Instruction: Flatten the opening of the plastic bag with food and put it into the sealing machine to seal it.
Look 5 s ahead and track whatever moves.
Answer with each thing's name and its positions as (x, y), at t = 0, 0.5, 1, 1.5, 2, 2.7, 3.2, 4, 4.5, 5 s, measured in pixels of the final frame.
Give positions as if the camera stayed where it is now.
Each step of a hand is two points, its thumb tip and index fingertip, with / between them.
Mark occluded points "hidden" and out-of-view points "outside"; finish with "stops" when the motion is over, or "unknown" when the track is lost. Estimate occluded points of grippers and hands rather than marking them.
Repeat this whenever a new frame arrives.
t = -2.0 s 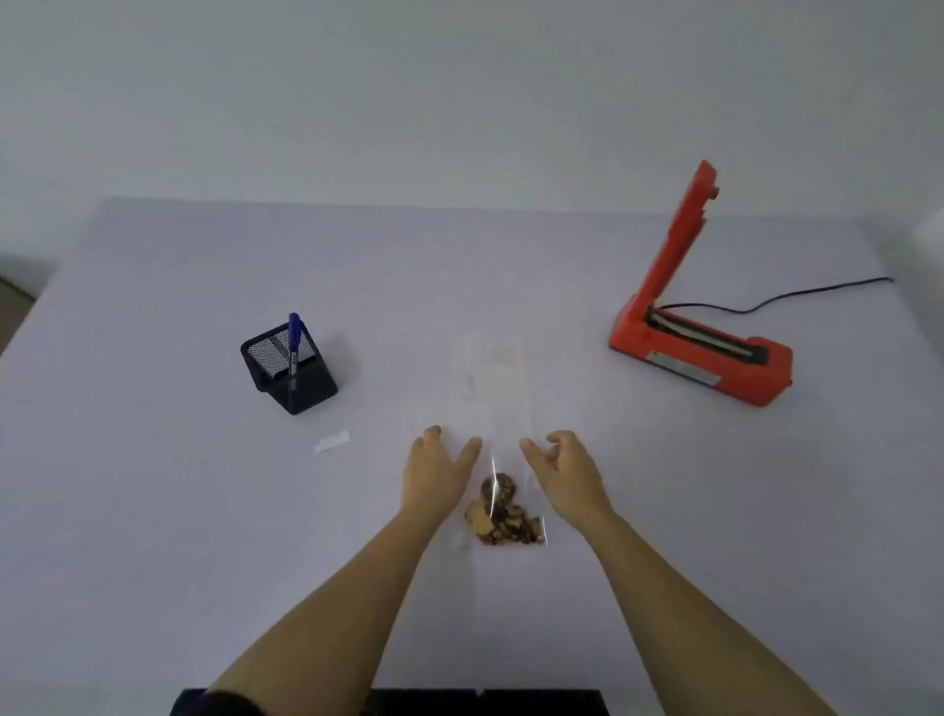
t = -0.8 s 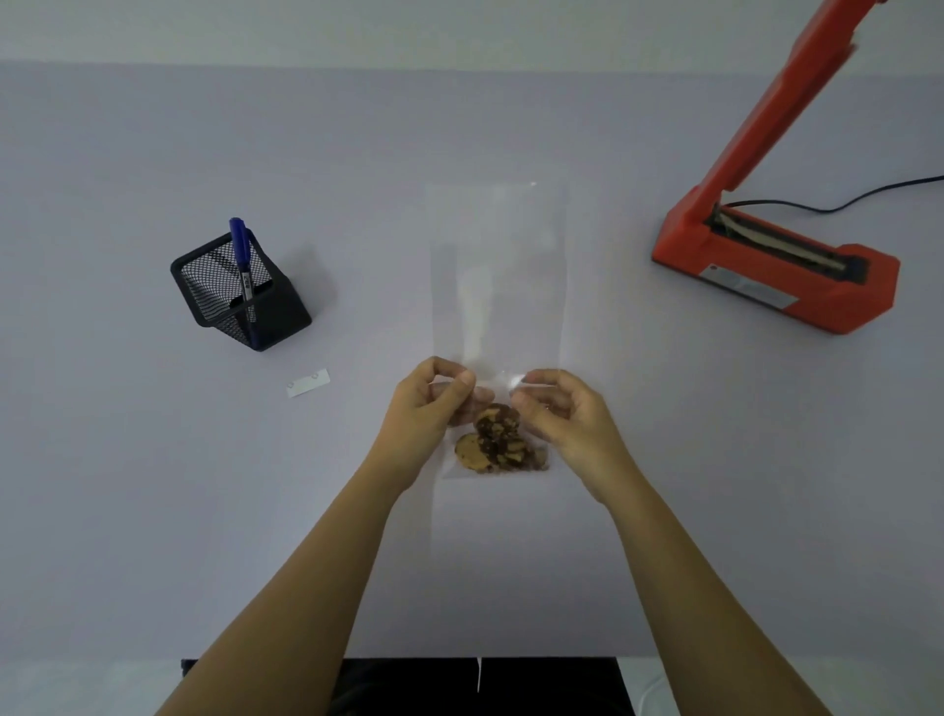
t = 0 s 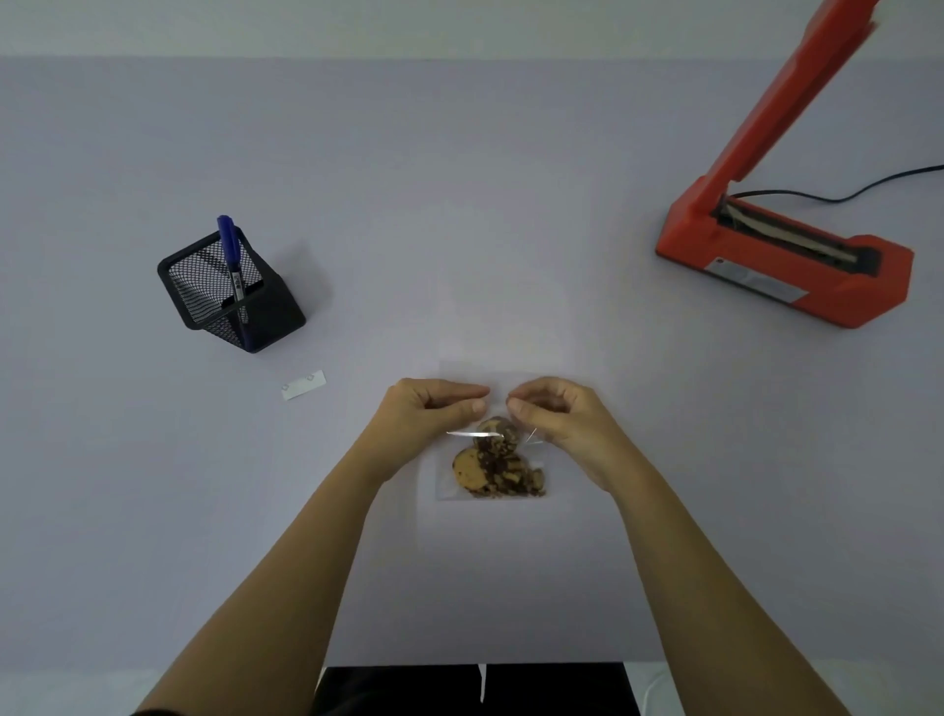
left hand: (482, 406)/(484, 391) (474, 404)/(435, 352) (476, 387)/(471, 393) (466, 383)/(458, 388) (475, 385)/(484, 366) (477, 388)/(478, 361) (486, 370)/(489, 281) (477, 398)/(481, 401) (481, 344)/(483, 317) (467, 351)/(475, 321)
right hand: (508, 406)/(509, 401) (503, 403)/(530, 371) (507, 387)/(513, 383) (511, 390)/(512, 381) (506, 383)/(503, 351) (500, 407)/(509, 324) (507, 413)/(506, 292) (506, 409)/(500, 377) (505, 416)/(513, 308) (503, 413)/(521, 302)

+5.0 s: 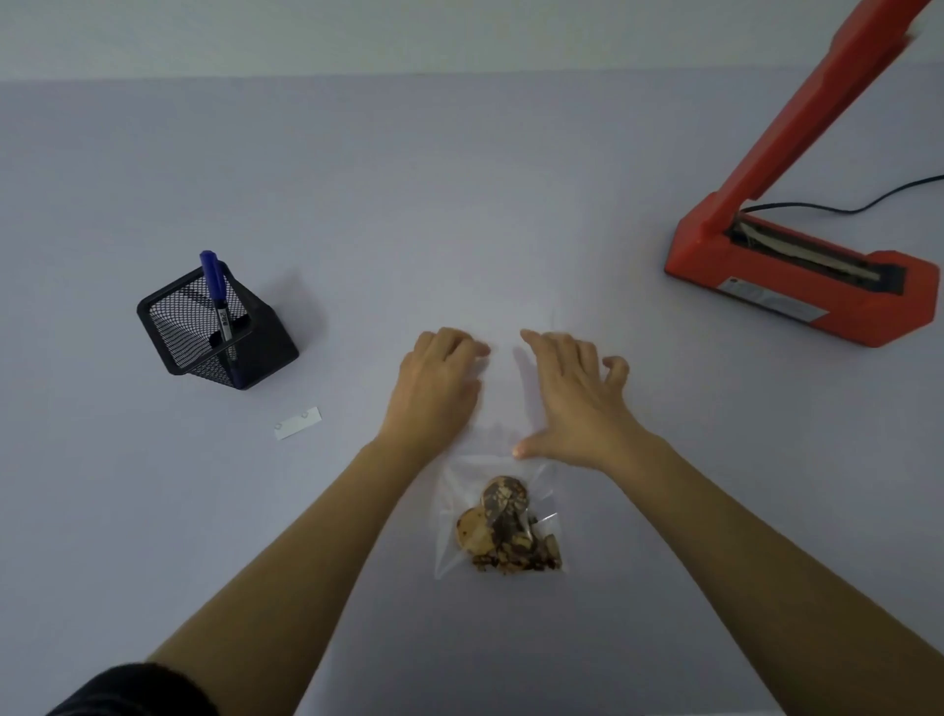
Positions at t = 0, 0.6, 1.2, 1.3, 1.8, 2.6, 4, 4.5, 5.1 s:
clear plastic bag with food: (501, 437) (503, 436) (504, 437) (503, 437) (504, 436) (671, 381) (931, 347) (901, 412) (865, 421)
left hand: (470, 381)/(478, 349) (486, 392)/(485, 365) (468, 338)/(456, 305) (461, 370)/(431, 347) (476, 378)/(475, 370) (628, 348)/(638, 361) (902, 351)/(884, 357) (886, 421)/(877, 413) (842, 409)/(843, 404)
right hand: (511, 447)/(527, 329) (512, 453)/(515, 349) (515, 450)/(534, 316) (512, 451)/(541, 334) (517, 449)/(549, 344) (713, 367)/(716, 351) outside/(933, 366) (938, 415)/(912, 419) (882, 439)/(868, 434)

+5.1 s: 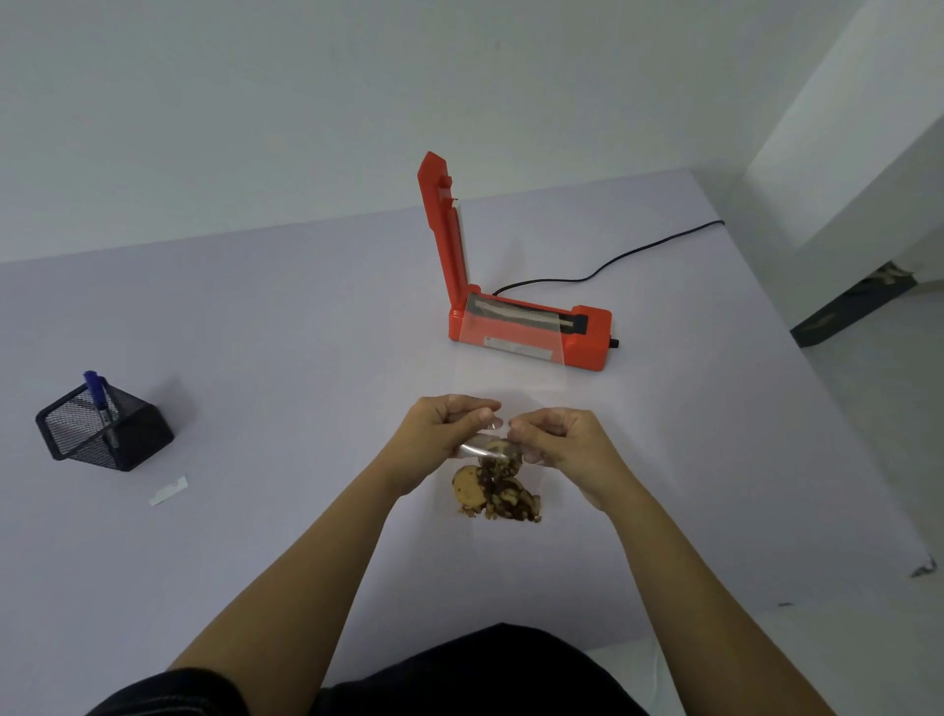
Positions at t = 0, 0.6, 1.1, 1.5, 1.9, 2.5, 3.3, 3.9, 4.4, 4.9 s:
clear plastic bag with food: (504, 418) (519, 385) (511, 400) (511, 399) (512, 393) (511, 388) (512, 394) stops
red heat sealer arm: (445, 229) (445, 229) (445, 229) (445, 229) (445, 229) (445, 229) (445, 229) (448, 235) (494, 244) (529, 286)
left hand: (488, 412)/(499, 410) (507, 375)/(503, 338) (495, 402)/(490, 376) (482, 392)/(485, 388) (485, 358)/(492, 367) (487, 347)/(494, 364) (494, 347)/(499, 366) stops
right hand: (510, 427)/(508, 426) (529, 382)/(546, 347) (527, 415)/(529, 392) (529, 399)/(535, 377) (544, 384)/(544, 362) (552, 370)/(551, 358) (447, 179)/(427, 159) (430, 178)/(405, 160) (499, 191)/(487, 197) (581, 263)/(574, 243)

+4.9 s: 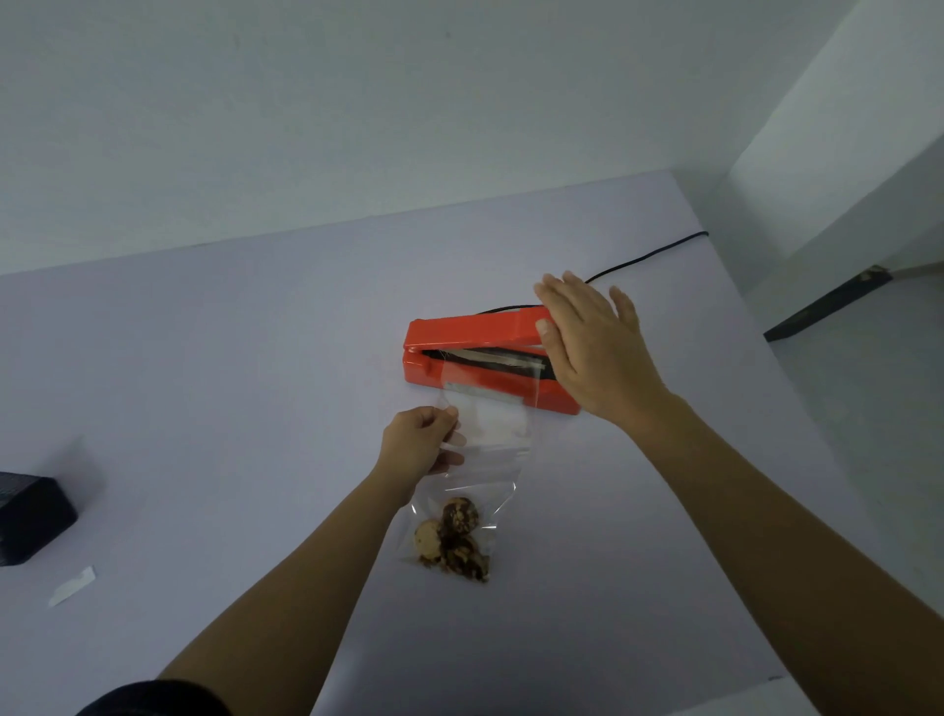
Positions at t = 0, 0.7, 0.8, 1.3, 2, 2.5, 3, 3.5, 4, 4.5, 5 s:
red heat sealer arm: (491, 328) (493, 347) (492, 347) (489, 350) (490, 354) (486, 353) (486, 351) (488, 352) (490, 324) (380, 271) (380, 271)
left hand: (451, 407)/(459, 427) (448, 409)/(454, 428) (447, 408)/(453, 428) (446, 409)/(453, 428) (451, 413)/(457, 437) (449, 413)/(449, 441) (448, 411)/(449, 440) (451, 412)/(451, 441) (449, 409)/(456, 435) (443, 409)/(429, 394) (448, 399)/(447, 353)
right hand: (547, 320)/(541, 288) (552, 359)/(557, 321) (550, 360)/(554, 323) (550, 363)/(556, 324) (552, 363)/(559, 327) (548, 362)/(555, 327) (548, 360)/(556, 325) (548, 363)/(554, 327) (522, 330)/(541, 258) (559, 285)/(573, 285) (520, 377)/(507, 397)

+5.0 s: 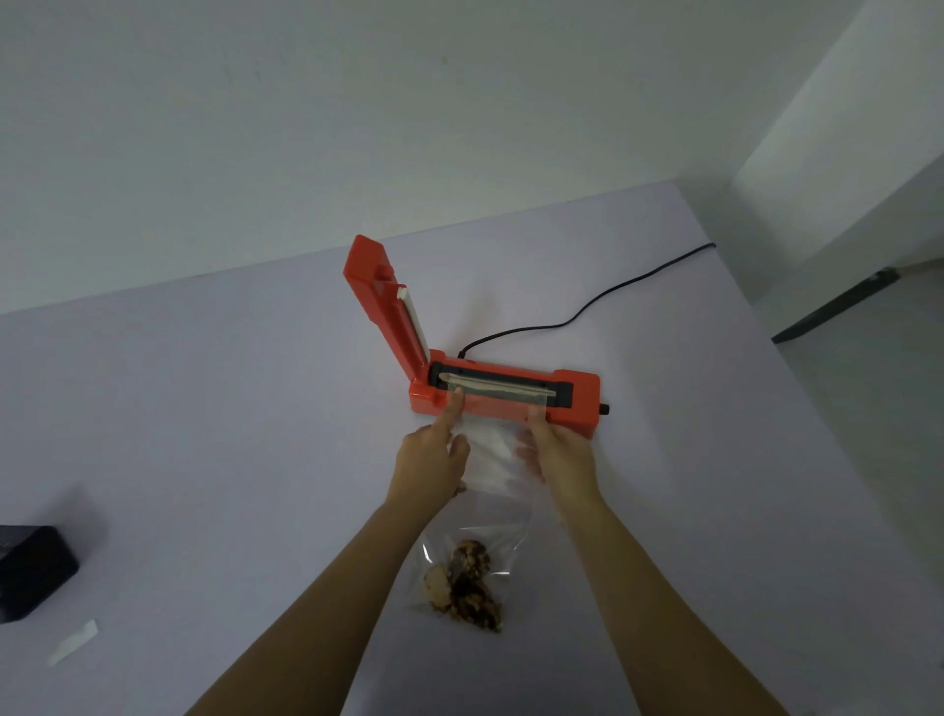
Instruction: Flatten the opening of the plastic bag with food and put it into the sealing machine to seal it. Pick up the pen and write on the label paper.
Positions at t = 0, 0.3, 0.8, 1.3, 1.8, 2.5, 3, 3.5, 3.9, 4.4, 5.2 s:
clear plastic bag with food: (482, 508) (487, 497) (489, 481) (484, 481) (476, 482) (472, 486) (361, 577) (285, 592) (292, 587) (170, 704) (170, 704)
left hand: (460, 431)/(456, 382) (461, 427)/(459, 385) (469, 425)/(464, 386) (455, 423)/(453, 381) (446, 427)/(453, 392) (451, 429)/(437, 385) (298, 534)/(297, 535) (239, 509)/(240, 510) (256, 500)/(242, 476) outside outside
right hand: (533, 407)/(521, 427) (531, 408)/(522, 426) (522, 392)/(515, 394) (510, 388)/(507, 393) (495, 389)/(490, 385) (501, 407)/(498, 390) (392, 611)/(403, 540) (328, 653)/(335, 589) (329, 637)/(355, 561) outside outside

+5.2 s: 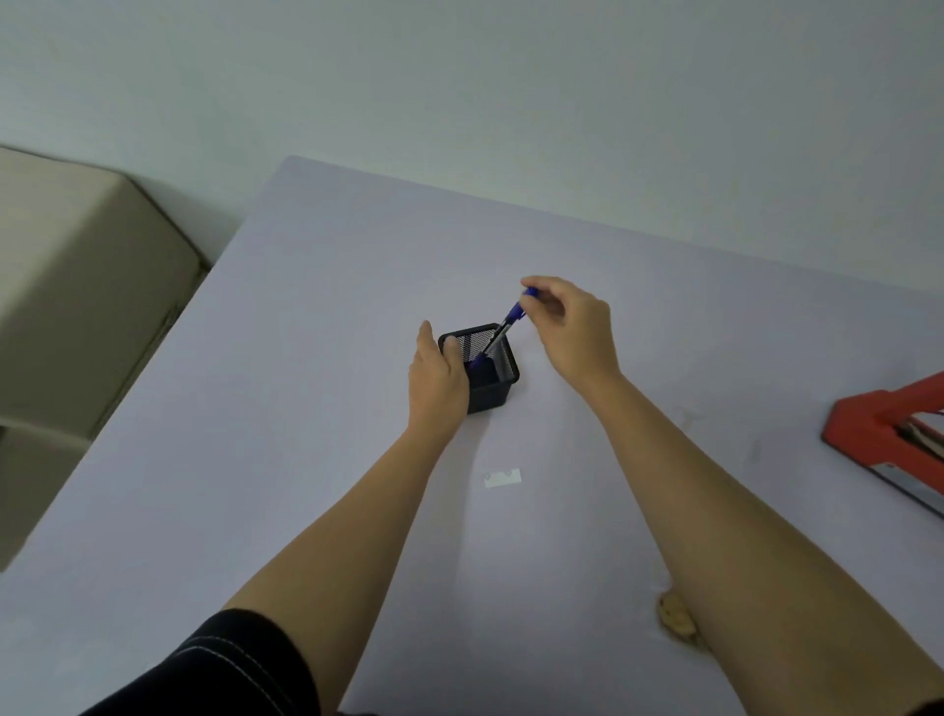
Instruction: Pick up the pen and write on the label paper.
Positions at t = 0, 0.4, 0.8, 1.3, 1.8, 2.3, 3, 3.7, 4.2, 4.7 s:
blue marker pen: (503, 328) (568, 302) (661, 346) (744, 361) (664, 406) (767, 394) (583, 457) (582, 464) (564, 472) (553, 469)
small blue pen cap: (479, 360) (523, 346) (595, 381) (674, 385) (598, 441) (558, 485) (390, 464) stops
left hand: (446, 338)/(427, 321) (510, 355)/(511, 351) (581, 383)/(579, 388) (536, 431)/(535, 465) (613, 435)/(597, 462) (529, 485)/(542, 544) (389, 473)/(393, 461) (492, 491)/(481, 469) (491, 486)/(484, 475) (486, 472)/(481, 457)
right hand: (528, 299)/(524, 283) (626, 247)/(619, 230) (665, 302)/(634, 343) (738, 325)/(727, 349) (675, 356)/(663, 390) (761, 348)/(755, 384) (547, 423)/(546, 454) (521, 437)/(540, 458) (511, 447)/(528, 468) (507, 443)/(516, 467)

